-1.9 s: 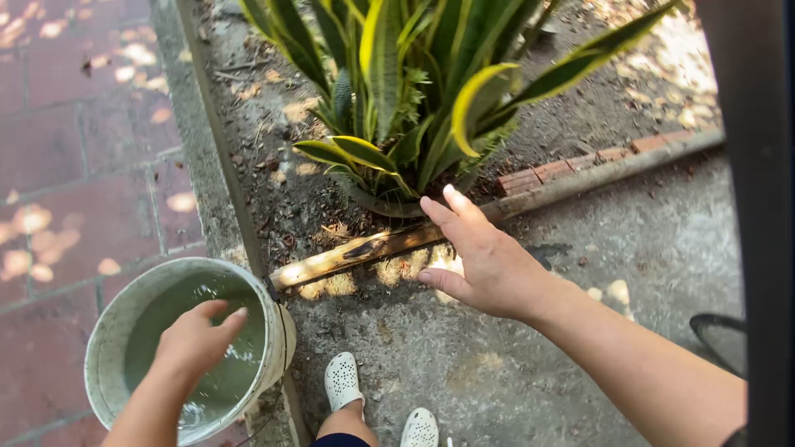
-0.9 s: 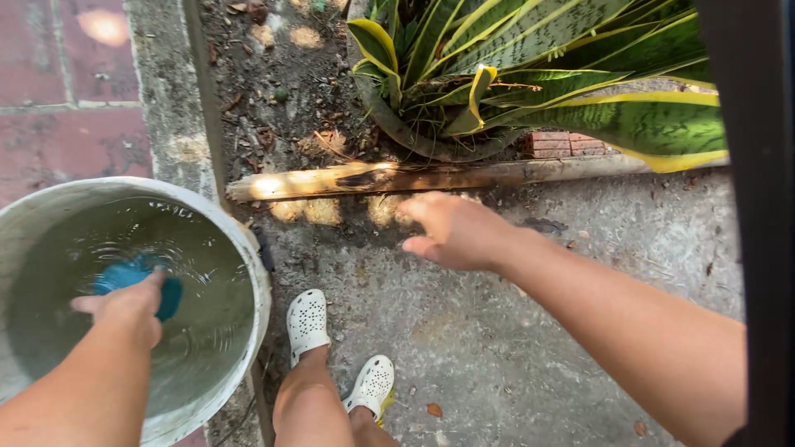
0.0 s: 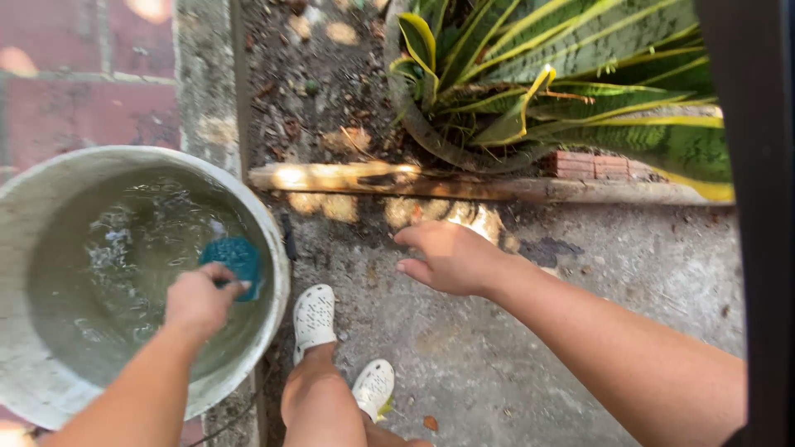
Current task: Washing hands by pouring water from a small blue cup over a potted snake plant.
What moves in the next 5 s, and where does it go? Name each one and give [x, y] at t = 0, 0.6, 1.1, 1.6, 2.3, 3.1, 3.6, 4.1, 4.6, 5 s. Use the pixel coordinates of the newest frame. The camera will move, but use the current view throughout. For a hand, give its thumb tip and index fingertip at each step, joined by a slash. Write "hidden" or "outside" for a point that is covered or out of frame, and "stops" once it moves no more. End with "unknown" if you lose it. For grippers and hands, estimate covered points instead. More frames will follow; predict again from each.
small blue plastic cup: [231, 268] [266, 221] [526, 192] [778, 258] outside outside outside outside outside outside
left hand: [239, 288]/[233, 287] [247, 284]/[245, 264] [474, 233]/[498, 207] [755, 258]/[772, 194] outside outside outside outside outside outside
right hand: [405, 265]/[402, 241] [348, 214]/[338, 174] [567, 181]/[540, 221] outside/[771, 310] outside outside outside outside outside outside

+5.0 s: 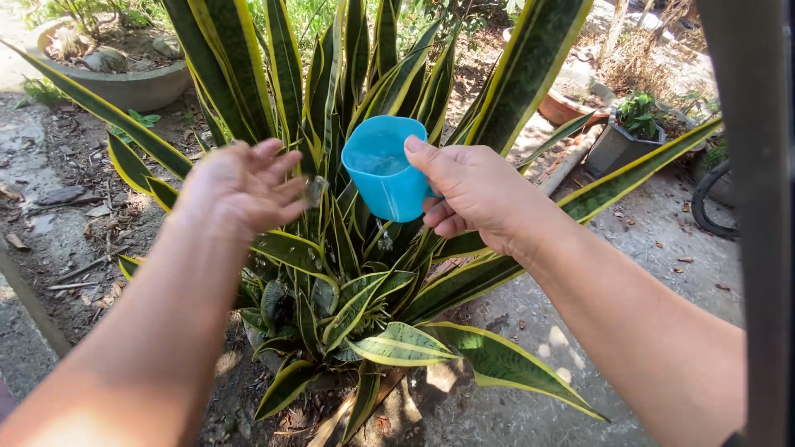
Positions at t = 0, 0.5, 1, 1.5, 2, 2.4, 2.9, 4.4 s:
small blue plastic cup: [386, 168] [325, 178] [293, 140] [361, 169] [275, 220] [282, 231] [256, 238] [278, 251]
left hand: [239, 146]/[273, 139] [175, 175]/[205, 178] [206, 210]/[213, 204] [269, 78]/[272, 88] [289, 261]/[267, 173] [304, 272]/[270, 183] [279, 272]/[242, 187] [294, 287]/[279, 204]
right hand: [406, 136]/[429, 189] [338, 159]/[370, 203] [303, 110]/[339, 159] [390, 146]/[405, 189] [316, 191]/[340, 233] [342, 202]/[338, 223] [349, 131]/[336, 147] [431, 94]/[432, 101]

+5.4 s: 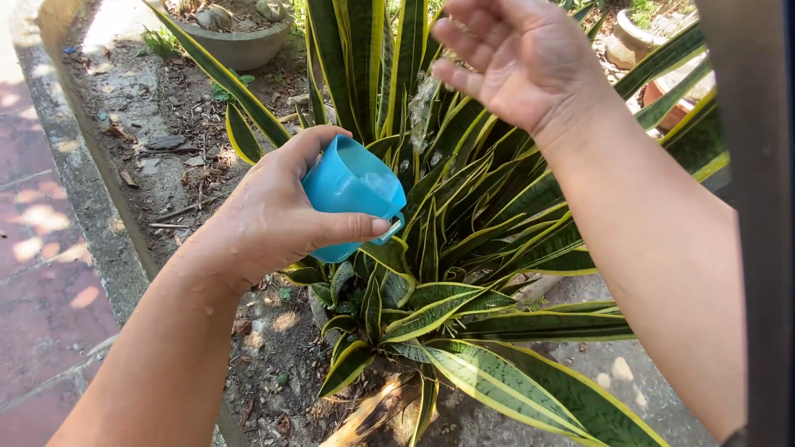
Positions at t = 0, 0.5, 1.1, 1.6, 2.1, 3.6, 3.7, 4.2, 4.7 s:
small blue plastic cup: [353, 196] [393, 192] [382, 184] [438, 173] [422, 182] [410, 199] [416, 201] [472, 205] [402, 186]
left hand: [376, 236]/[347, 141] [411, 253]/[398, 129] [403, 228]/[377, 119] [440, 230]/[447, 109] [433, 232]/[421, 123] [415, 263]/[421, 141] [422, 265]/[428, 144] [444, 218]/[489, 162] [408, 242]/[397, 135]
right hand: outside [410, 173]/[404, 189] outside [473, 181]/[456, 193] [502, 113]/[485, 133] [638, 22]/[619, 46] [633, 50]/[613, 53] [457, 220]/[452, 230] [509, 99]/[493, 122]

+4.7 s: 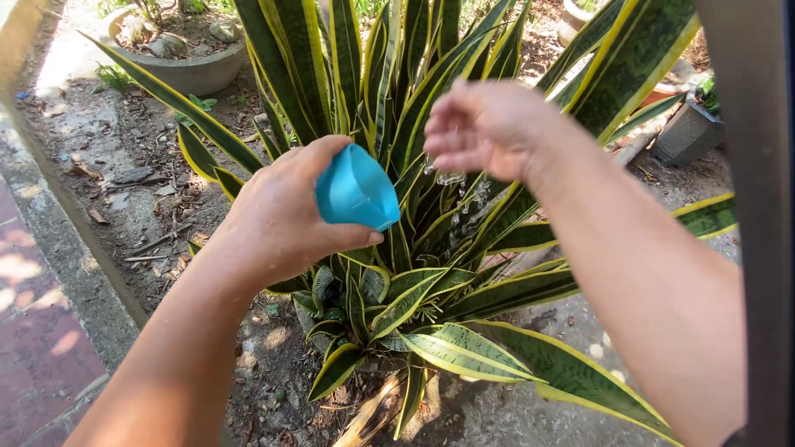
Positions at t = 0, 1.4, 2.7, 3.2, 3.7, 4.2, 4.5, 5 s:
small blue plastic cup: [356, 190] [360, 152] outside outside outside outside outside outside
left hand: [371, 244]/[344, 142] [374, 208]/[325, 104] outside outside outside outside outside outside
right hand: [447, 91]/[437, 116] [465, 94]/[451, 109] [399, 223]/[387, 226] [393, 269]/[385, 276] [459, 246]/[448, 243] [475, 251]/[464, 251] [441, 259]/[432, 255] [439, 247]/[429, 246]

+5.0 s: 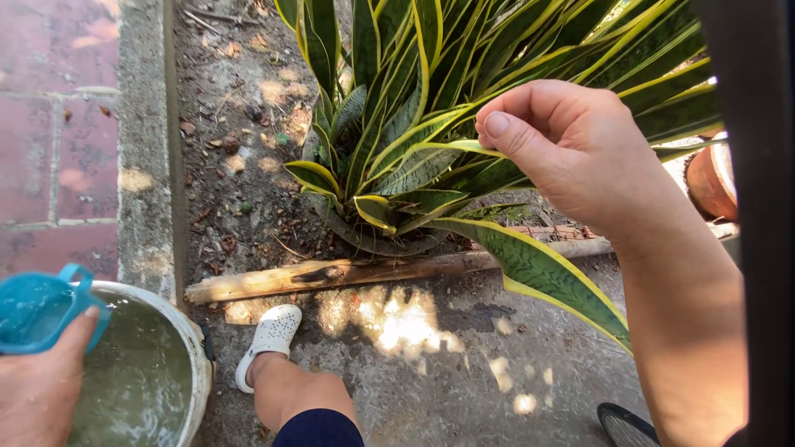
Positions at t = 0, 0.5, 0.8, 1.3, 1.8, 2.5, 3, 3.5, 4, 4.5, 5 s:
small blue plastic cup: [43, 314] [115, 5] outside [535, 15] [575, 19] [530, 6] [535, 32] outside [535, 20] outside [525, 32]
left hand: [80, 315]/[65, 330] [163, 48]/outside outside [534, 23]/outside [376, 26]/[385, 32] outside outside outside outside [392, 11]/[404, 7] outside
right hand: [493, 128]/[482, 129] outside/[579, 8] outside [607, 40]/[567, 92] [620, 39]/[599, 80] [567, 8]/[550, 58] [571, 34]/[556, 85] outside/[552, 22] [567, 22]/[550, 71] outside/[545, 2] [560, 33]/[545, 86]

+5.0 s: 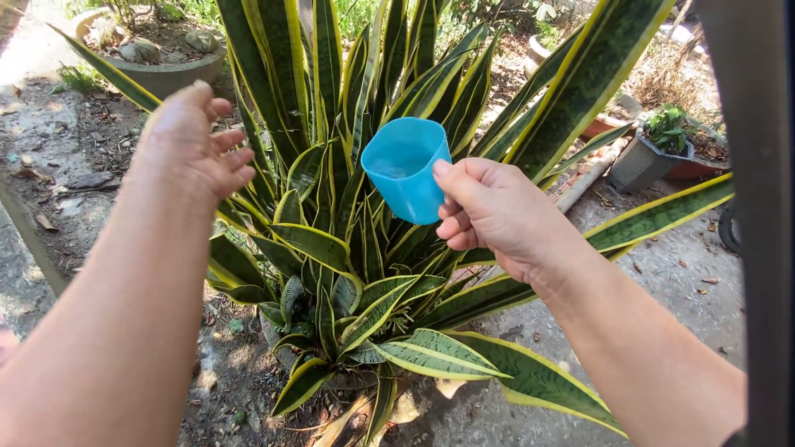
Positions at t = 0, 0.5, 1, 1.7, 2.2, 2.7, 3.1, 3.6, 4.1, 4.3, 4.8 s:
small blue plastic cup: [407, 170] [413, 101] [432, 154] [395, 124] [406, 162] [386, 118] [421, 142] [412, 147] [418, 128] [441, 142] [448, 157]
left hand: [201, 86]/[227, 100] [322, 169]/[333, 161] [330, 55]/[353, 81] [302, 195]/[310, 188] [272, 100]/[296, 107] [302, 206]/[320, 203] [299, 110]/[326, 118] [288, 166]/[300, 166] [323, 187]/[342, 187] [327, 133]/[356, 142] [268, 142]/[282, 143]
right hand: [434, 159]/[447, 198] [444, 106]/[441, 134] [464, 156]/[458, 185] [433, 125]/[432, 154] [433, 152]/[444, 191] [409, 120]/[420, 152] [445, 135]/[452, 171] [433, 148]/[446, 180] [439, 127]/[447, 158] [465, 131]/[472, 170] [467, 156]/[474, 188]

